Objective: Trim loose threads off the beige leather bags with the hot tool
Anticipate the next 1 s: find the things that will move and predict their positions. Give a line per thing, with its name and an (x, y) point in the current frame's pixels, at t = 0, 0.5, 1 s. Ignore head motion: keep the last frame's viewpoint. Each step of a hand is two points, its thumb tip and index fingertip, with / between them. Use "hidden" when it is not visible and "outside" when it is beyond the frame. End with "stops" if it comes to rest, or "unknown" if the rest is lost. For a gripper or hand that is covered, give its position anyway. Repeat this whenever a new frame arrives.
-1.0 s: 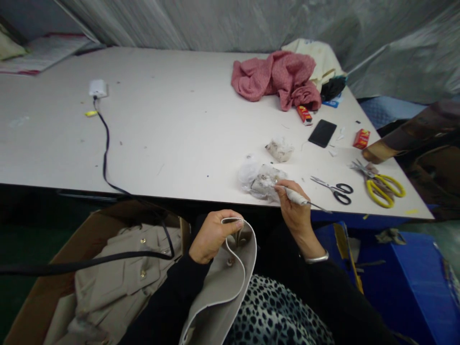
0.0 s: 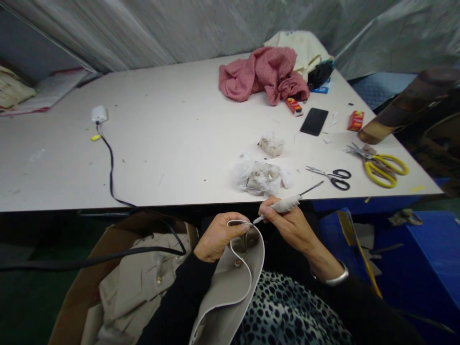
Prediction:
white pen-shaped hot tool: (285, 205) (286, 219) (313, 235)
beige leather bag: (231, 283) (242, 262) (237, 286)
left hand: (254, 227)/(249, 228) (255, 227)/(249, 231) (247, 234)/(244, 238)
right hand: (262, 208)/(260, 217) (264, 215)/(261, 222) (290, 222)/(278, 211)

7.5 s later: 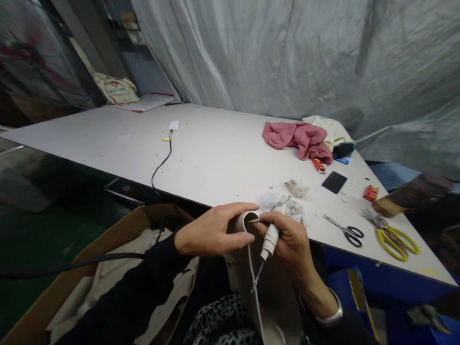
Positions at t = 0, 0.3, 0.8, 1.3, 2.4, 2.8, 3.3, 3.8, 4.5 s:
white pen-shaped hot tool: (270, 241) (260, 239) (257, 230) (256, 240) (324, 228) (317, 226) (309, 223) (323, 232) (316, 234)
beige leather bag: (262, 283) (258, 284) (241, 281) (223, 287) (262, 264) (262, 264) (259, 267) (260, 276) (268, 280)
left hand: (246, 239)/(261, 212) (227, 231)/(256, 222) (243, 225)/(247, 216) (234, 221)/(230, 224) (280, 230)/(278, 233) (278, 230)/(277, 233) (278, 232)/(277, 233) (285, 239)/(283, 238) (289, 247)/(288, 249)
right hand: (255, 225)/(255, 224) (250, 223)/(252, 223) (244, 216)/(248, 221) (234, 227)/(241, 232) (307, 215)/(305, 216) (301, 214)/(299, 213) (295, 212)/(294, 212) (302, 224)/(297, 229) (299, 228)/(297, 241)

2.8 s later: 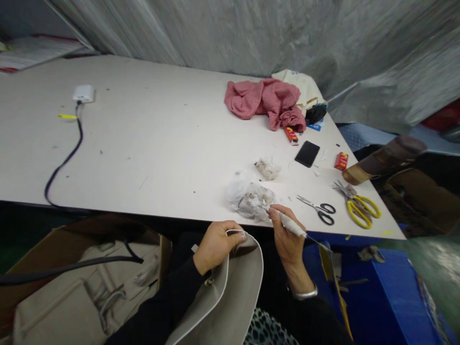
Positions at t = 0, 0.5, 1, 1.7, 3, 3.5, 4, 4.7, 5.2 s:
white pen-shaped hot tool: (290, 224) (281, 222) (298, 236) (290, 240) (282, 220) (302, 240) (298, 245) (331, 290) (299, 295)
beige leather bag: (226, 292) (222, 299) (223, 314) (233, 317) (226, 314) (233, 324) (234, 327) (235, 335) outside
left hand: (246, 236)/(245, 239) (246, 240)/(245, 240) (254, 248)/(252, 245) (259, 258)/(258, 259) (249, 248)/(247, 248) (260, 257)/(258, 256) (261, 257)/(259, 257) (265, 265)/(260, 265) (264, 273)/(264, 273)
right hand: (272, 211)/(270, 209) (264, 210)/(263, 209) (273, 228)/(268, 233) (269, 237)/(268, 250) (265, 210)/(264, 209) (277, 237)/(273, 247) (275, 242)/(271, 249) (297, 266)/(288, 260) (281, 275)/(277, 271)

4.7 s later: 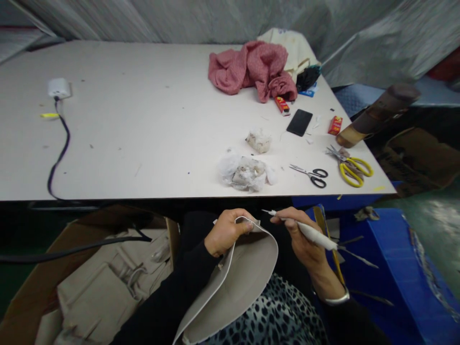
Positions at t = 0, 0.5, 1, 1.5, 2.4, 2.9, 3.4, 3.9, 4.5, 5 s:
white pen-shaped hot tool: (313, 235) (287, 245) (294, 251) (248, 268) (221, 247) (232, 251) (225, 276) (227, 248) (285, 202) (277, 193)
beige leather bag: (234, 280) (231, 292) (210, 279) (160, 274) (166, 270) (167, 271) (127, 332) (155, 335) (166, 281) (212, 264)
left hand: (257, 226)/(253, 227) (257, 232)/(257, 232) (205, 207)/(203, 208) (100, 285)/(96, 284) (111, 295)/(111, 298) (109, 297)/(112, 293) (40, 309)/(59, 286) (203, 249)/(213, 232) (201, 202)/(199, 205) (227, 216)/(227, 217)
right hand: (284, 221)/(276, 218) (271, 230)/(268, 229) (271, 232)/(273, 228) (228, 265)/(229, 256) (214, 250)/(211, 239) (209, 252)/(225, 241) (194, 277)/(216, 262) (204, 239)/(218, 237) (269, 187)/(260, 182) (258, 183)/(259, 182)

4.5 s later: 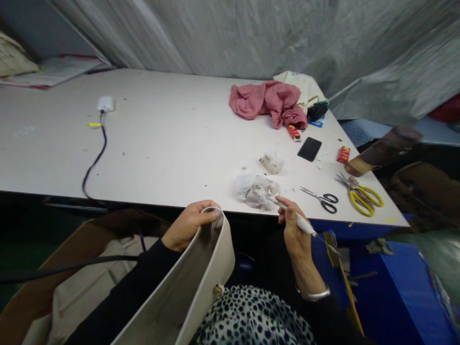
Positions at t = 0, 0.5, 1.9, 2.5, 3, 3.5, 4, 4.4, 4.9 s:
white pen-shaped hot tool: (301, 222) (292, 213) (289, 228) (283, 226) (301, 215) (291, 206) (286, 208) (279, 216) (273, 216)
beige leather bag: (187, 287) (226, 285) (223, 297) (226, 296) (223, 291) (221, 289) (218, 290) (219, 292) (220, 294)
left hand: (224, 213)/(219, 216) (243, 230)/(242, 231) (247, 234)/(248, 235) (248, 237)/(247, 238) (239, 226)/(240, 228) (235, 224)/(235, 227) (234, 223)/(232, 227) (237, 225)/(234, 228) (238, 225)/(235, 228)
right hand: (286, 206)/(276, 200) (274, 201)/(274, 200) (265, 222)/(262, 225) (261, 222)/(258, 232) (283, 204)/(279, 204) (273, 197)/(271, 196) (269, 198)/(267, 197) (256, 215)/(253, 219) (252, 214)/(249, 218)

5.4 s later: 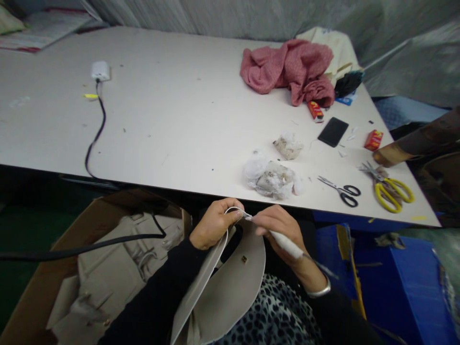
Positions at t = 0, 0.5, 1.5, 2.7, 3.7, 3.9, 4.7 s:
white pen-shaped hot tool: (286, 244) (287, 233) (273, 268) outside (308, 193) (312, 203) (295, 203)
beige leather bag: (225, 280) (224, 281) (225, 300) (403, 325) hidden hidden hidden
left hand: (245, 213)/(243, 217) (244, 218)/(242, 222) (247, 273)/(251, 245) (221, 185)/(222, 188) (234, 159)/(233, 164) stops
right hand: (257, 231)/(252, 226) (265, 218)/(259, 218) (250, 254)/(251, 252) outside (301, 184)/(304, 180) (300, 192)/(303, 187) (286, 193)/(287, 187)

